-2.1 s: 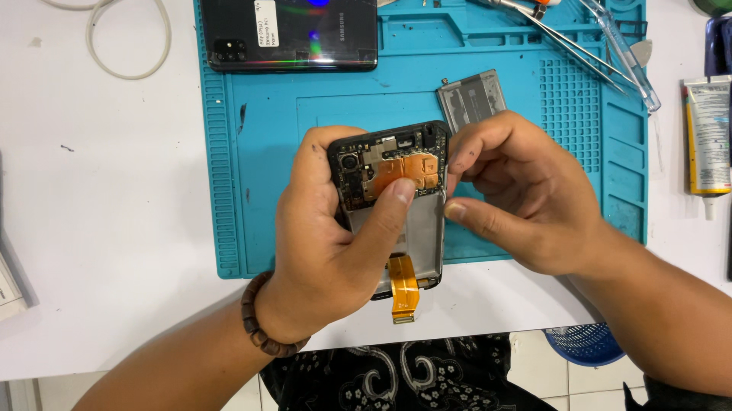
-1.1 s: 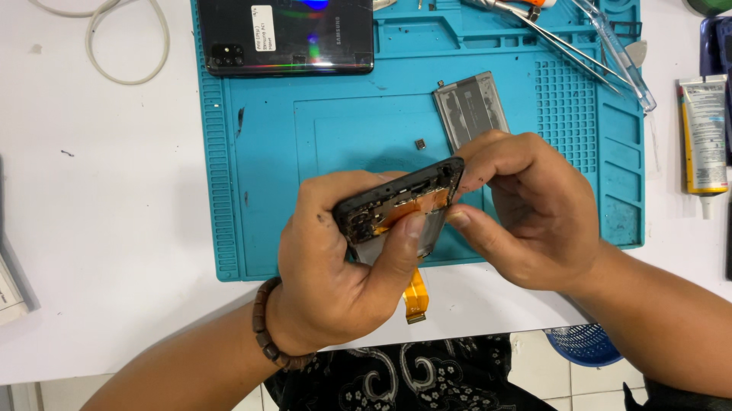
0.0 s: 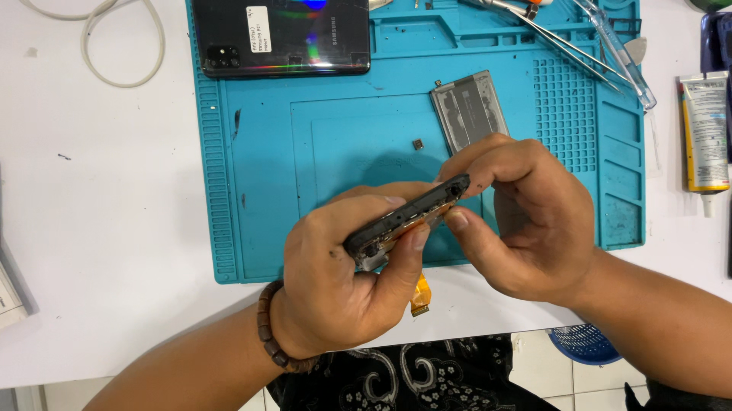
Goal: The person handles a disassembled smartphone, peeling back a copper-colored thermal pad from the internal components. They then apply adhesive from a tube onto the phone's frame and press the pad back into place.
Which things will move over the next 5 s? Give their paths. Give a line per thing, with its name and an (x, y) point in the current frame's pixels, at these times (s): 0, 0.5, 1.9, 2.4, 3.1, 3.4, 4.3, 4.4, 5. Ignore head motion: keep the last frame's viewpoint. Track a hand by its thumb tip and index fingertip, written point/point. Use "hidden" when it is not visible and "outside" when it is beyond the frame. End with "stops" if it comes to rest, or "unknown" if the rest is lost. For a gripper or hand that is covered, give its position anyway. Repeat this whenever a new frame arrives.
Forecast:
disassembled smartphone with copper pad and orange flex cable: (405, 223) (408, 226) (408, 229) (404, 227) (407, 225) (401, 222) (402, 219) (402, 215) (390, 209)
left hand: (421, 235)/(410, 210) (425, 239)/(409, 219) (423, 240)/(416, 222) (417, 236)/(392, 207) (422, 236)/(408, 208) (420, 235)/(386, 192) (417, 231)/(386, 189) (419, 228)/(383, 186) (407, 215)/(371, 180)
right hand: (455, 211)/(471, 189) (456, 211)/(472, 189) (459, 212)/(473, 194) (457, 214)/(471, 196) (459, 208)/(472, 197) (460, 210)/(471, 199) (452, 207)/(469, 202) (456, 205)/(467, 201) (448, 208)/(457, 197)

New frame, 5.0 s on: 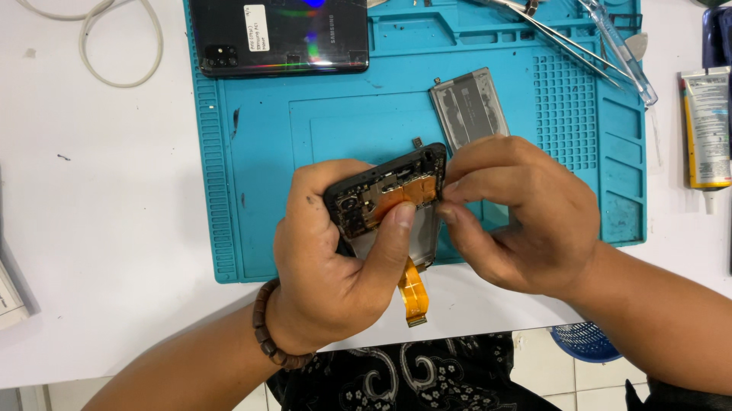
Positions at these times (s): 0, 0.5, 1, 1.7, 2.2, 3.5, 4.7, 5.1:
disassembled smartphone with copper pad and orange flex cable: (389, 207) (390, 208) (379, 210) (385, 206) (390, 214) (409, 229) (402, 220) (402, 220)
left hand: (406, 213)/(370, 178) (406, 213)/(370, 177) (390, 193)/(360, 161) (401, 210)/(365, 175) (407, 226)/(367, 182) (425, 242)/(396, 220) (418, 231)/(393, 202) (418, 234)/(388, 197)
right hand: (447, 205)/(456, 195) (448, 209)/(460, 191) (443, 210)/(453, 176) (447, 205)/(460, 181) (449, 211)/(466, 190) (457, 219)/(472, 197) (451, 204)/(463, 193) (453, 207)/(463, 196)

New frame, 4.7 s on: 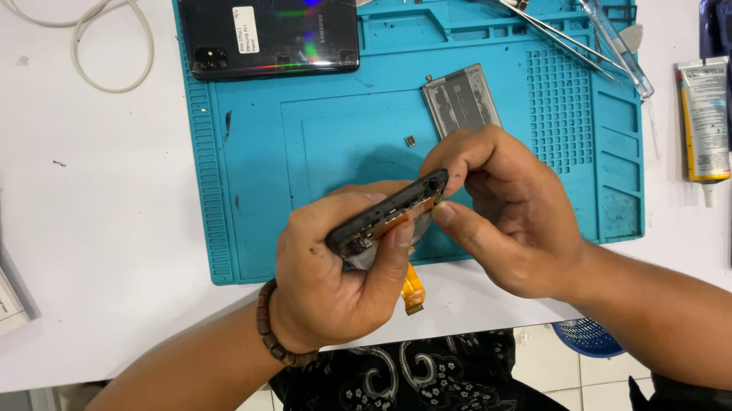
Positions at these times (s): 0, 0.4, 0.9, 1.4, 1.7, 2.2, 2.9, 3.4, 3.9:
disassembled smartphone with copper pad and orange flex cable: (389, 220) (388, 221) (391, 221) (385, 219) (388, 223) (369, 209) (365, 210) (364, 205) (366, 199)
left hand: (404, 231)/(378, 203) (403, 234)/(373, 198) (406, 235)/(377, 197) (404, 234)/(362, 193) (403, 236)/(370, 205) (382, 204)/(349, 175) (375, 194)/(343, 162) (381, 200)/(342, 169) (383, 206)/(336, 149)
right hand: (438, 203)/(450, 192) (439, 206)/(450, 195) (443, 202)/(452, 191) (444, 212)/(454, 184) (442, 216)/(458, 187) (442, 204)/(451, 176) (424, 204)/(427, 180) (423, 203)/(421, 182) (429, 207)/(434, 180)

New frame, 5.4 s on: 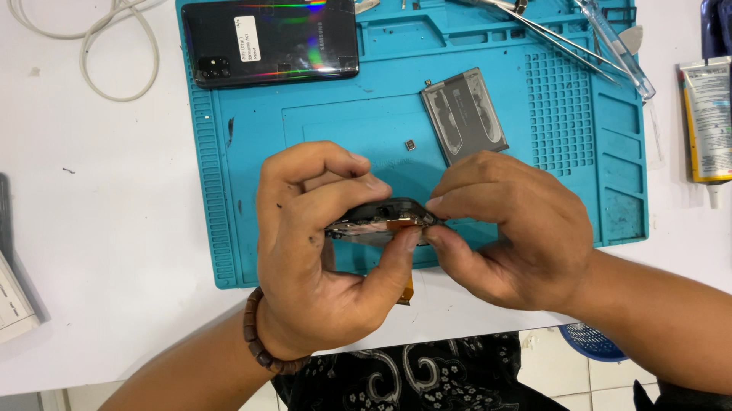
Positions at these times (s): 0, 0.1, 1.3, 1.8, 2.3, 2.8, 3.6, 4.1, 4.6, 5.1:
disassembled smartphone with copper pad and orange flex cable: (387, 224) (388, 225) (387, 231) (388, 231) (387, 232) (395, 232) (397, 226) (392, 224) (398, 219) (413, 220)
left hand: (412, 223)/(376, 186) (412, 226)/(378, 192) (403, 233)/(374, 206) (411, 234)/(374, 212) (407, 235)/(378, 208) (411, 236)/(387, 213) (411, 229)/(395, 204) (410, 231)/(386, 208) (411, 217)/(406, 186) (419, 224)/(413, 194)
right hand: (432, 228)/(436, 209) (432, 231)/(436, 211) (430, 238)/(436, 218) (433, 240)/(436, 220) (434, 245)/(437, 225) (435, 241)/(443, 224) (434, 231)/(443, 222) (432, 233)/(438, 224) (436, 222)/(447, 214) (441, 224)/(450, 216)

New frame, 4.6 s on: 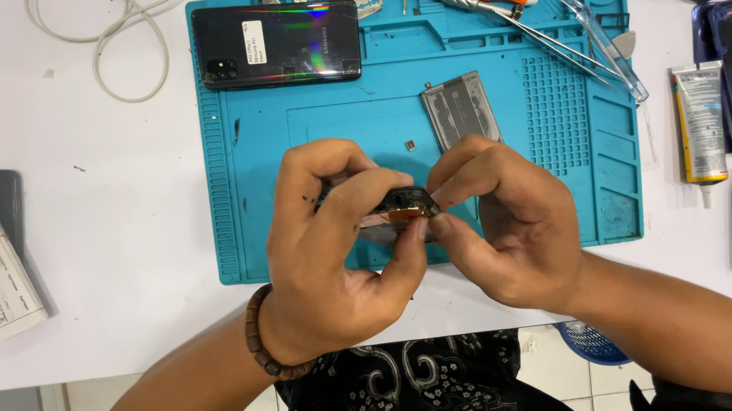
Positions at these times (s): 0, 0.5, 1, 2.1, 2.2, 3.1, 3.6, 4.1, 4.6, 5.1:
disassembled smartphone with copper pad and orange flex cable: (396, 212) (410, 214) (408, 214) (411, 213) (412, 212) (408, 211) (397, 217) stops
left hand: (409, 211)/(403, 180) (416, 217)/(410, 188) (418, 219)/(408, 186) (417, 215)/(408, 186) (416, 215)/(406, 187) (417, 215)/(409, 176) (419, 212)/(405, 170) (411, 214)/(395, 158) (412, 213)/(398, 163) (418, 216)/(405, 166)
right hand: (433, 216)/(443, 208) (437, 218)/(446, 210) (439, 217)/(447, 210) (439, 214)/(447, 203) (441, 212)/(449, 201) (441, 209)/(446, 200) (439, 201)/(451, 203) (437, 204)/(440, 200) (436, 200)/(437, 200) (440, 198)/(443, 205)

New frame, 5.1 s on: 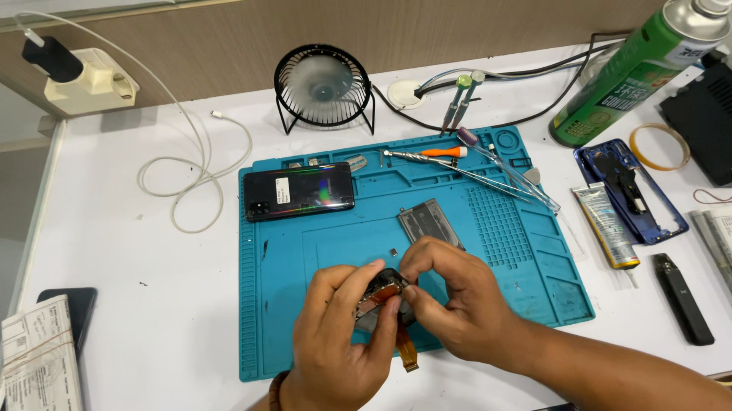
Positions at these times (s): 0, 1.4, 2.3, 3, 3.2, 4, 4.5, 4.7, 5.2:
left hand: (392, 297)/(380, 264) (382, 288)/(347, 262) (374, 286)/(341, 268) (386, 275)/(365, 263) (383, 276)/(364, 269) (381, 279)/(358, 268) (369, 274)/(341, 262) unknown

